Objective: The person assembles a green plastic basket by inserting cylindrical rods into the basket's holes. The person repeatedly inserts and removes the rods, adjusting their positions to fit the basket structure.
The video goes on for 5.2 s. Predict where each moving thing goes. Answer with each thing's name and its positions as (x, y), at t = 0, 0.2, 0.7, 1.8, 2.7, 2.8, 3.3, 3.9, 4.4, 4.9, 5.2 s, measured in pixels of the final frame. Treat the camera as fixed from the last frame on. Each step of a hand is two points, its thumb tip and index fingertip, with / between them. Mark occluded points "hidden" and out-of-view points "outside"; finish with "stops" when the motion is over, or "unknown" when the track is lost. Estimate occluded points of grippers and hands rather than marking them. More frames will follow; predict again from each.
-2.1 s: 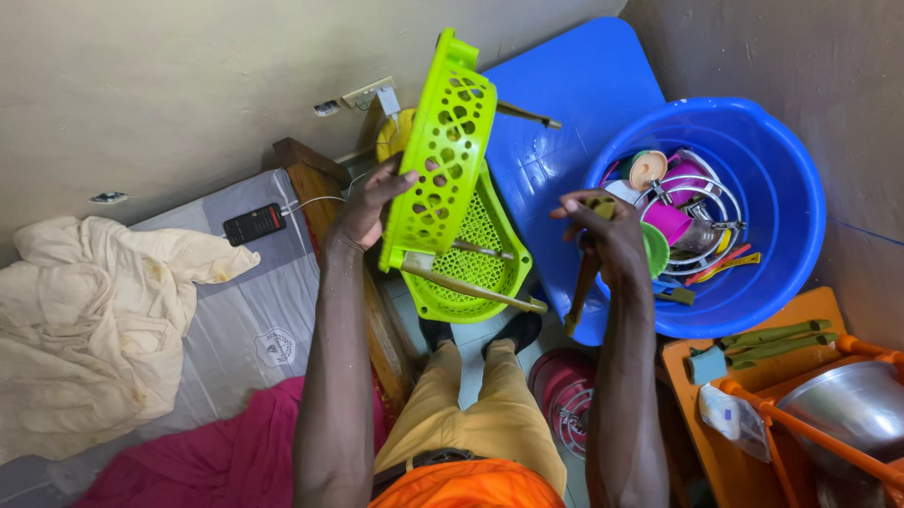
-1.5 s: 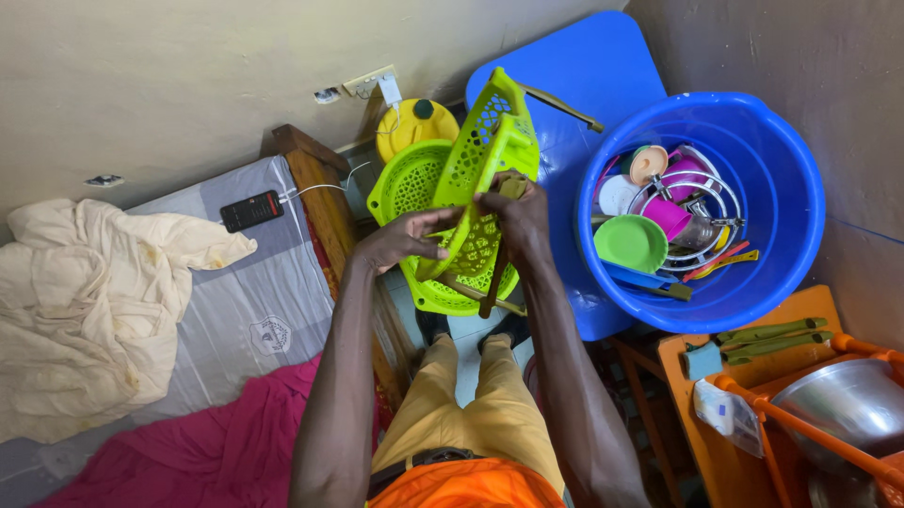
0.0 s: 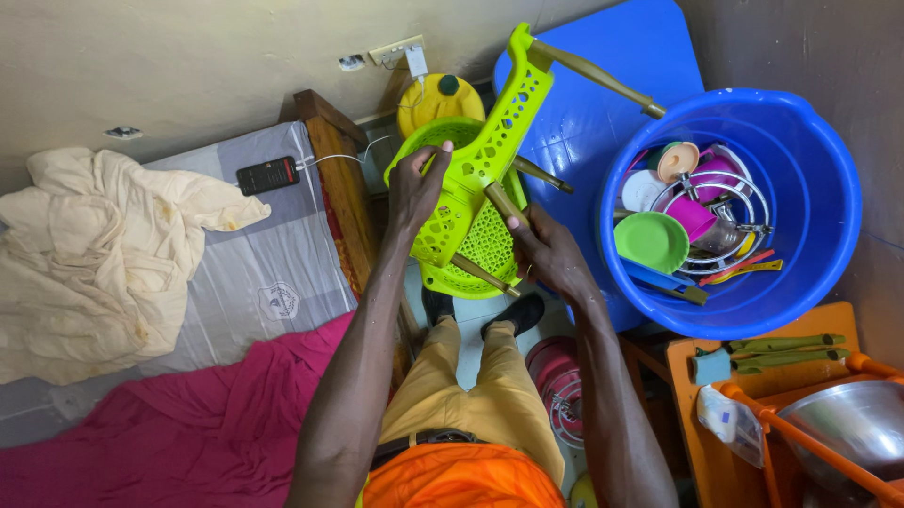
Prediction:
green plastic basket with legs: (480, 162) (484, 160) (489, 168) (493, 178) (486, 173) (479, 174) (484, 160) (485, 136) (493, 112) (505, 109) (505, 112)
olive cylindrical rod: (514, 220) (511, 221) (507, 222) (494, 225) (485, 240) (485, 243) (498, 255) (503, 259) (498, 246) (488, 252) (493, 258)
left hand: (450, 144)/(443, 161) (455, 143)/(455, 154) (467, 146)/(464, 161) (477, 162)/(471, 176) (463, 182)/(459, 182) (452, 180)/(447, 183) (471, 199)/(466, 185) (460, 192)/(461, 174) (380, 191)/(361, 166) (376, 180)/(366, 153) (375, 170)/(369, 152)
right hand: (512, 216)/(516, 238) (515, 214)/(518, 246) (509, 216)/(517, 244) (492, 224)/(503, 246) (492, 225)/(501, 231) (523, 217)/(518, 225) (523, 217)/(524, 213) (507, 205)/(524, 193) (527, 210)/(526, 185) (552, 207)/(532, 201) (572, 208)/(538, 197)

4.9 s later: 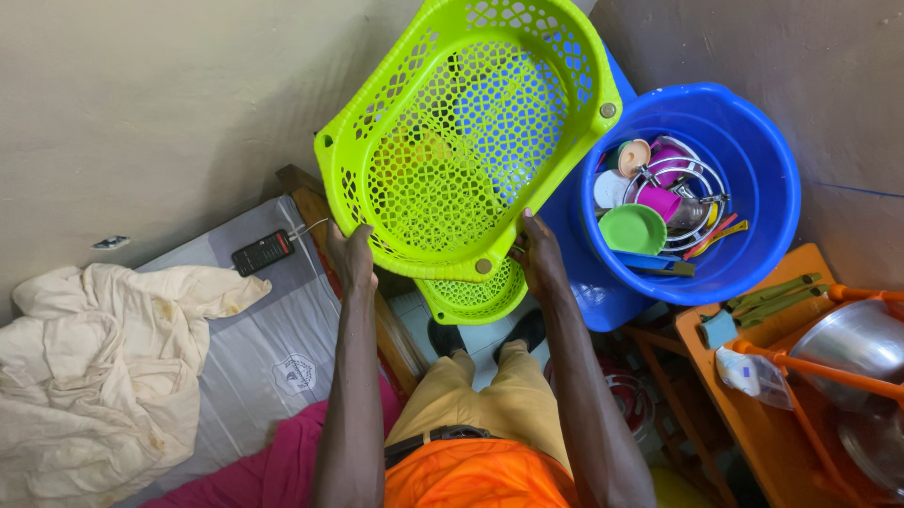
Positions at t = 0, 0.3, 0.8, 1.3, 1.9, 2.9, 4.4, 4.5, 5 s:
green plastic basket with legs: (466, 141) (467, 143) (475, 147) (469, 135) (467, 136) (467, 134) (469, 153) (471, 161) (464, 171)
olive cylindrical rod: (483, 267) (489, 270) (496, 271) (485, 264) (483, 263) (486, 260) (487, 274) (488, 279) (506, 283)
left hand: (369, 227)/(355, 206) (365, 220)/(356, 206) (373, 199)/(368, 198) (366, 212)/(354, 193) (366, 219)/(351, 197) (371, 213)/(354, 188) (384, 225)/(362, 198) (385, 225)/(362, 203) (451, 227)/(434, 219)
right hand: (528, 212)/(509, 213) (545, 208)/(514, 207) (522, 209)/(519, 200) (511, 220)/(509, 205) (503, 223)/(503, 211) (507, 214)/(508, 203) (507, 232)/(508, 222) (507, 232)/(511, 222) (515, 220)/(515, 219)

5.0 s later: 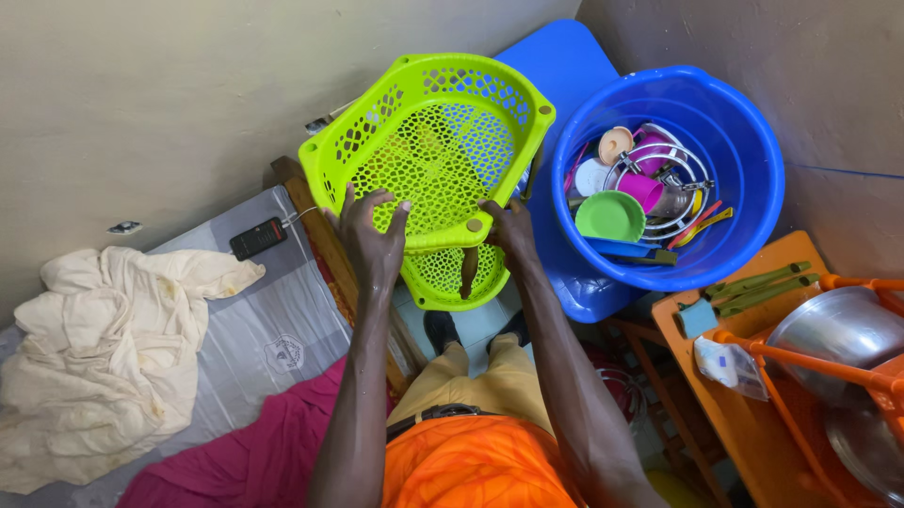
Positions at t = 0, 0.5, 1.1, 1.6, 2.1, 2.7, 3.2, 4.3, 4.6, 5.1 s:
green plastic basket with legs: (428, 152) (415, 153) (390, 185) (384, 214) (408, 204) (439, 164) (489, 114) (509, 85) stops
olive cylindrical rod: (469, 265) (479, 251) (424, 190) (360, 200) (344, 178) (362, 127) (415, 60) (434, 53) stops
left hand: (410, 208)/(393, 200) (465, 226)/(444, 187) (338, 215)/(346, 207) (302, 254)/(316, 243) (312, 232)/(332, 223) (343, 175)/(357, 169) (413, 113)/(401, 97) (457, 136)/(457, 136) (452, 143)/(452, 144) (418, 182)/(418, 180)
right hand: (481, 203)/(485, 203) (478, 180)/(482, 186) (526, 176)/(504, 170) (450, 205)/(450, 194) (516, 212)/(558, 197) (548, 144)/(550, 158) (553, 113)/(557, 122) (485, 151)/(493, 155) (485, 171)/(499, 161) (479, 203)/(479, 202)

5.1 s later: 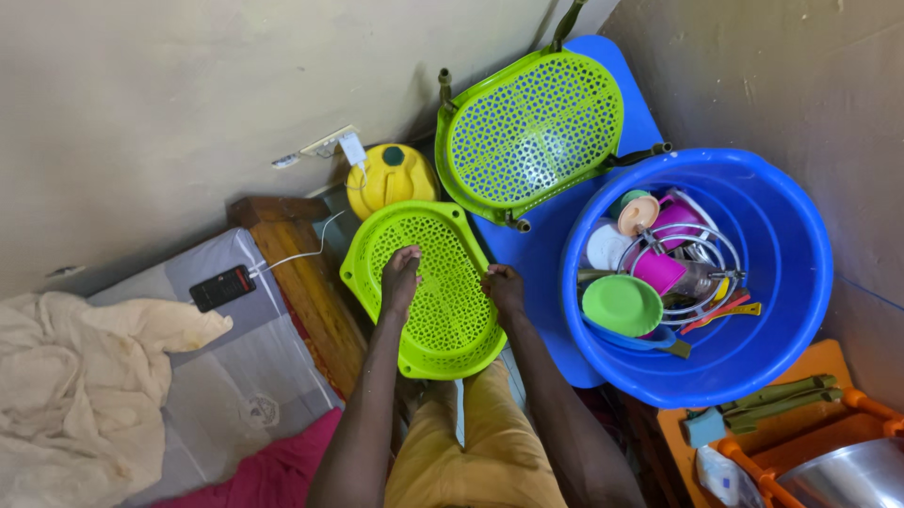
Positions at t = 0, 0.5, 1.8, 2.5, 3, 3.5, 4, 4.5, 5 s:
green plastic basket without legs: (428, 289) (428, 289) (418, 283) (418, 301) (364, 286) (368, 302) (375, 275) (417, 198) (364, 214)
left hand: (417, 254)/(418, 247) (364, 312)/(371, 304) (403, 336)/(409, 333) (397, 344)/(404, 338) (425, 328)/(427, 312) (350, 319)/(367, 308) (298, 307)/(330, 305) (280, 269)/(313, 242) (300, 261)/(319, 256)
right hand: (487, 269)/(488, 266) (469, 301)/(468, 298) (491, 321)/(511, 312) (486, 343)/(500, 331) (437, 386)/(463, 364) (342, 448)/(347, 396) (451, 413)/(448, 391) (563, 320)/(567, 308) (529, 244)/(528, 240)

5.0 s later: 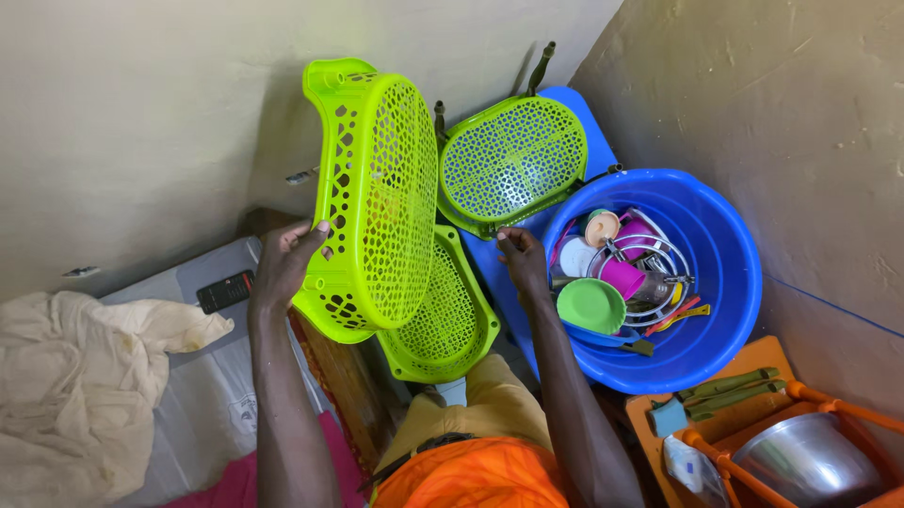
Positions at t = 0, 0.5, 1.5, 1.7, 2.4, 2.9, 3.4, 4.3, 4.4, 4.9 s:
green plastic basket without legs: (373, 200) (364, 213) (421, 216) (415, 223) (430, 228) (460, 221) (420, 218) (428, 213) (427, 213) (408, 207)
left hand: (327, 225)/(338, 228) (338, 236)/(344, 244) (324, 270)/(326, 248) (321, 261)/(324, 244) (339, 256)/(345, 244) (368, 264)/(383, 243) (392, 276)/(398, 243) (323, 266)/(288, 261) (333, 277)/(319, 266) (327, 276)/(319, 264)
right hand: (500, 238)/(500, 236) (565, 230)/(556, 230) (512, 231)/(499, 234) (500, 238)/(490, 238) (520, 229)/(515, 215) (536, 231)/(510, 227) (512, 228)/(511, 229) (506, 244)/(496, 239) (502, 244)/(491, 238) (524, 235)/(495, 235)

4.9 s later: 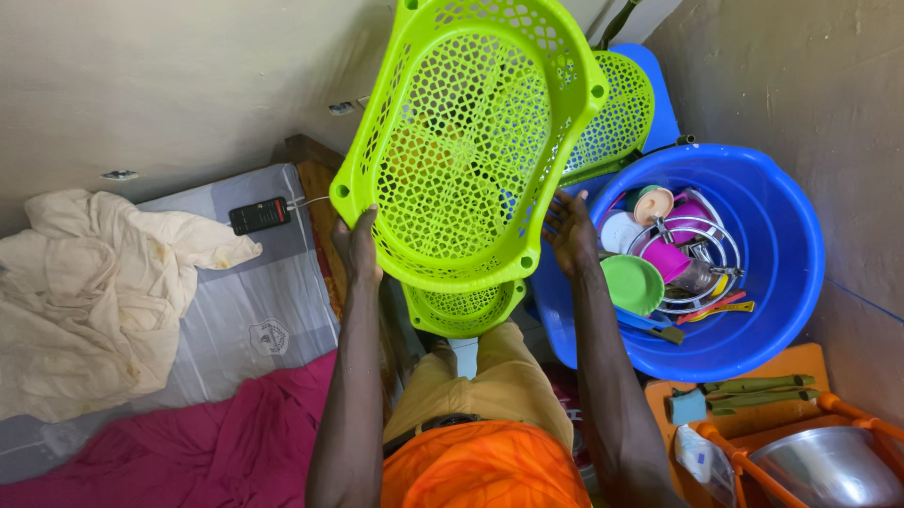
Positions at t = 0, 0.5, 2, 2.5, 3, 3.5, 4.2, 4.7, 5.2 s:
green plastic basket with legs: (614, 113) (614, 113) (614, 113) (543, 79) (533, 96) (536, 88) (540, 9) outside outside
olive cylindrical rod: (502, 47) (502, 47) (502, 47) (484, 24) (494, 23) (508, 5) outside outside outside
green plastic basket without legs: (466, 145) (473, 148) (390, 171) (368, 183) (359, 185) (386, 176) (426, 157) (458, 140) (471, 142)
left hand: (373, 208)/(365, 195) (378, 211)/(372, 198) (333, 242)/(323, 227) (316, 257)/(303, 241) (316, 264)/(301, 248) (339, 260)/(323, 244) (376, 221)/(365, 204) (401, 211)/(390, 193) (403, 210)/(395, 194)
right hand: (585, 194)/(551, 191) (554, 189)/(539, 186) (531, 189)/(538, 199) (560, 149)/(564, 155) (627, 90)/(621, 102) (678, 84)/(651, 103) (501, 130)/(508, 110) (517, 103)/(533, 68) (603, 59)/(616, 49)

